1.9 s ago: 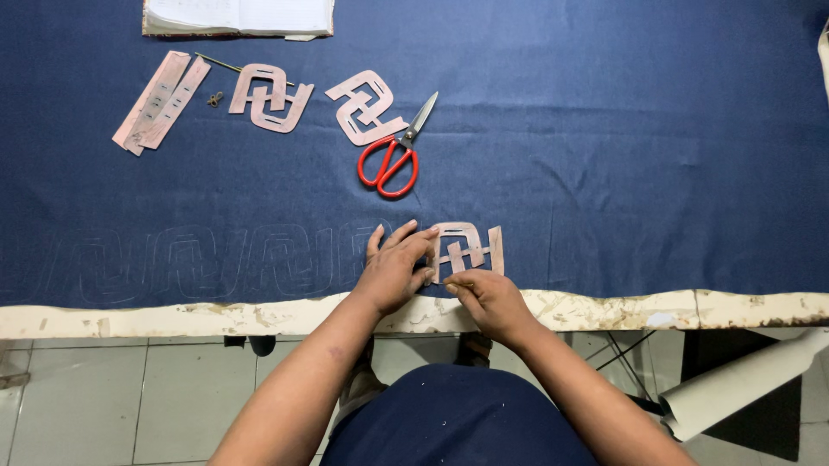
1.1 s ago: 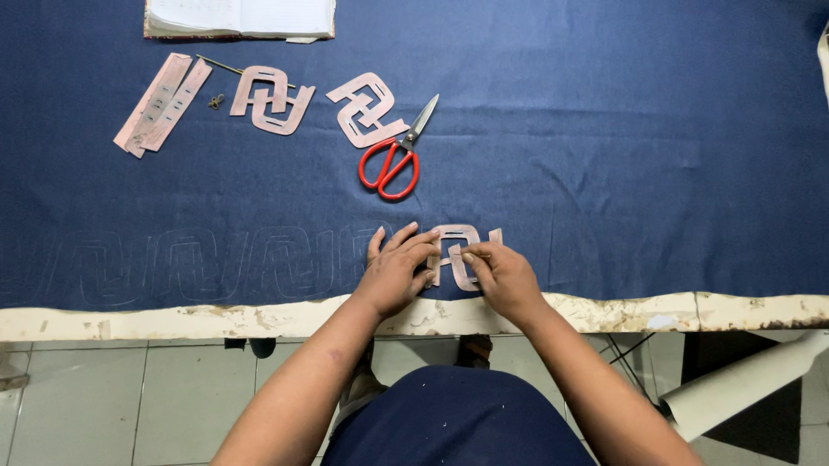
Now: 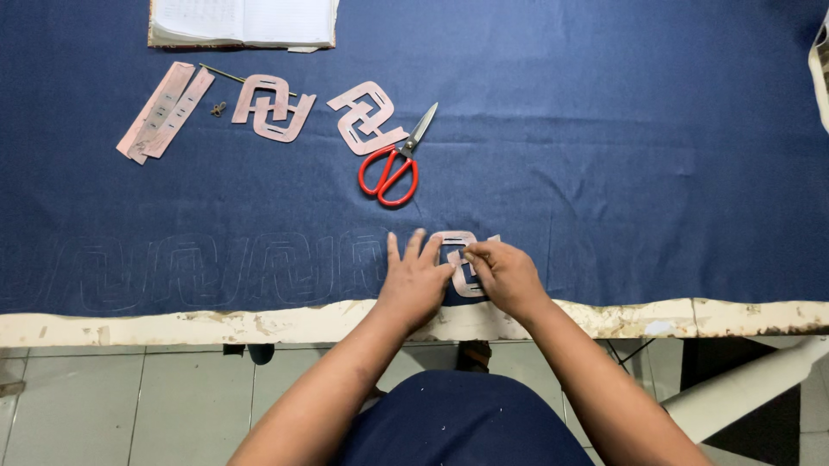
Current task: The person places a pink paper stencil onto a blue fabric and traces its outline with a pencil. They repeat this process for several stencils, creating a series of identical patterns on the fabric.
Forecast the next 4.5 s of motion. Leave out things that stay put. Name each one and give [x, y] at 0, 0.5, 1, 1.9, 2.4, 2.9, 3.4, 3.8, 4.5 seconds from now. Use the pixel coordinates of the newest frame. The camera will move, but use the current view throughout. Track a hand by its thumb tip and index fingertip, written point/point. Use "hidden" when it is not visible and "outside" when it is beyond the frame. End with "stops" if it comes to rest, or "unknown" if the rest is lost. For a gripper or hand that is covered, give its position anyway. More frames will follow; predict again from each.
thin pencil: [465, 249] [472, 273] [492, 257] [495, 234] [504, 264] [490, 295] [501, 293] [467, 297] [460, 294]
left hand: [443, 278]/[452, 267] [455, 283]/[452, 260] [456, 282]/[469, 256] [458, 285]/[468, 256] [457, 283]/[468, 255] [455, 286]/[468, 255] [454, 288]/[463, 258] [440, 274]/[458, 260] [433, 269]/[444, 255]
right hand: [472, 257]/[469, 251] [478, 281]/[474, 274] [497, 261]/[499, 255] [502, 235]/[502, 232] [507, 267]/[508, 262] [493, 301]/[492, 296] [503, 298]/[499, 292] [474, 304]/[471, 297] [469, 296]/[466, 292]

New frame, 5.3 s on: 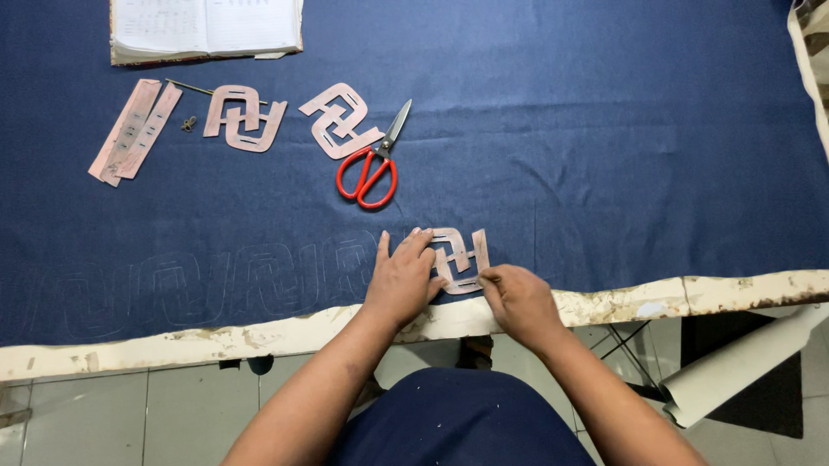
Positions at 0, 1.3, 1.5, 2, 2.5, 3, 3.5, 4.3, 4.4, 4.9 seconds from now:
pink paper stencil: [453, 261] [448, 260] [444, 265] [520, 244] [496, 261] [496, 261] [514, 257] stops
thin pencil: [479, 277] [443, 220] [437, 231] [526, 233] [610, 235] [691, 237] [566, 257] [562, 245] stops
left hand: [442, 282]/[430, 261] [443, 281]/[430, 248] [439, 283]/[421, 236] [430, 283]/[414, 244] [471, 285]/[457, 251] [452, 286]/[449, 253] [484, 291]/[471, 259] [481, 286]/[475, 258] [481, 285]/[475, 257] [476, 282]/[461, 256]
right hand: [479, 283]/[480, 279] [448, 230]/[442, 220] [439, 254]/[442, 231] [547, 243]/[552, 241] [589, 245]/[601, 227] [667, 242]/[682, 232] [552, 271]/[552, 240] [551, 259]/[551, 217] stops

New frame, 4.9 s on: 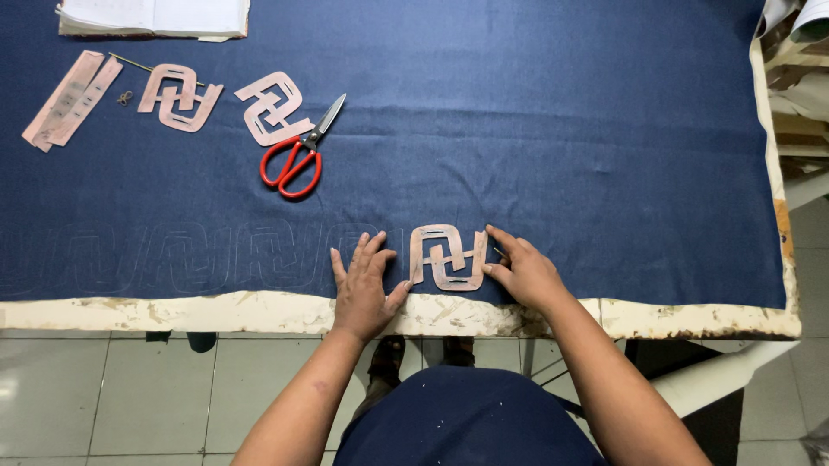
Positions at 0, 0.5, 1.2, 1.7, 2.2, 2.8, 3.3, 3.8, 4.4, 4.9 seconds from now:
thin pencil: [500, 252] [501, 252] [500, 252] [500, 253] [500, 252] [499, 253] [460, 263] [417, 273] [418, 232] [442, 224]
left hand: [409, 284]/[398, 257] [413, 288]/[411, 263] [408, 285]/[410, 263] [411, 284]/[411, 264] [413, 285]/[411, 263] [423, 279]/[434, 264] [459, 301]/[458, 270] [462, 316]/[468, 290] [455, 290]/[455, 269] [454, 290]/[460, 257]
right hand: [486, 268]/[491, 228] [488, 268]/[492, 228] [487, 267]/[491, 228] [485, 267]/[490, 228] [486, 266]/[490, 227] [486, 266]/[491, 229] [435, 246]/[432, 244] [416, 277]/[416, 275] [420, 234]/[419, 235] [442, 223]/[442, 224]

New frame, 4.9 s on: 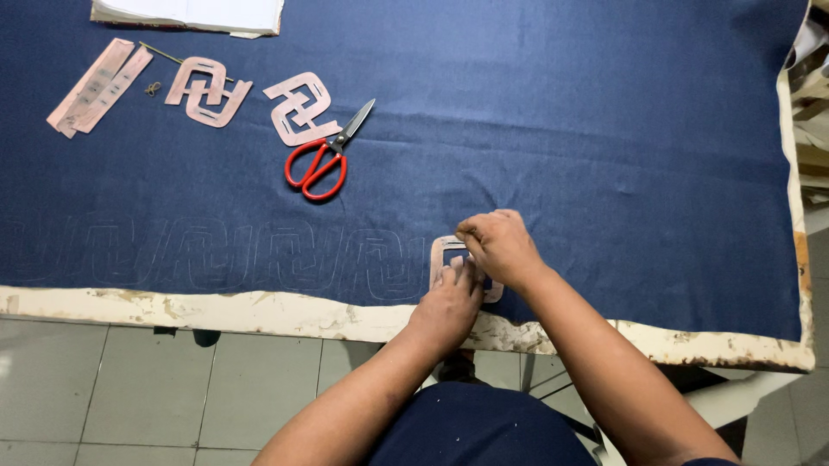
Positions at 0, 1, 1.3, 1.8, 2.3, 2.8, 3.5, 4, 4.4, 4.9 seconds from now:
thin pencil: [460, 234] [493, 278] [486, 282] [477, 277] [476, 262] [441, 247] [448, 292] [454, 279] [454, 262] [456, 256]
left hand: [467, 301]/[475, 268] [454, 293]/[469, 273] [457, 289]/[454, 270] [438, 287]/[452, 271] [437, 288]/[436, 266] [433, 284]/[437, 265] [431, 284]/[437, 271] [432, 282]/[436, 266] [431, 281]/[436, 265] [427, 287]/[454, 265]
right hand: [461, 233]/[460, 234] [498, 281]/[495, 275] [493, 286]/[490, 281] [483, 283]/[481, 278] [480, 265]/[479, 261] [449, 250]/[446, 244] [457, 298]/[451, 291] [456, 287]/[453, 281] [459, 264]/[458, 260] [462, 257]/[462, 253]

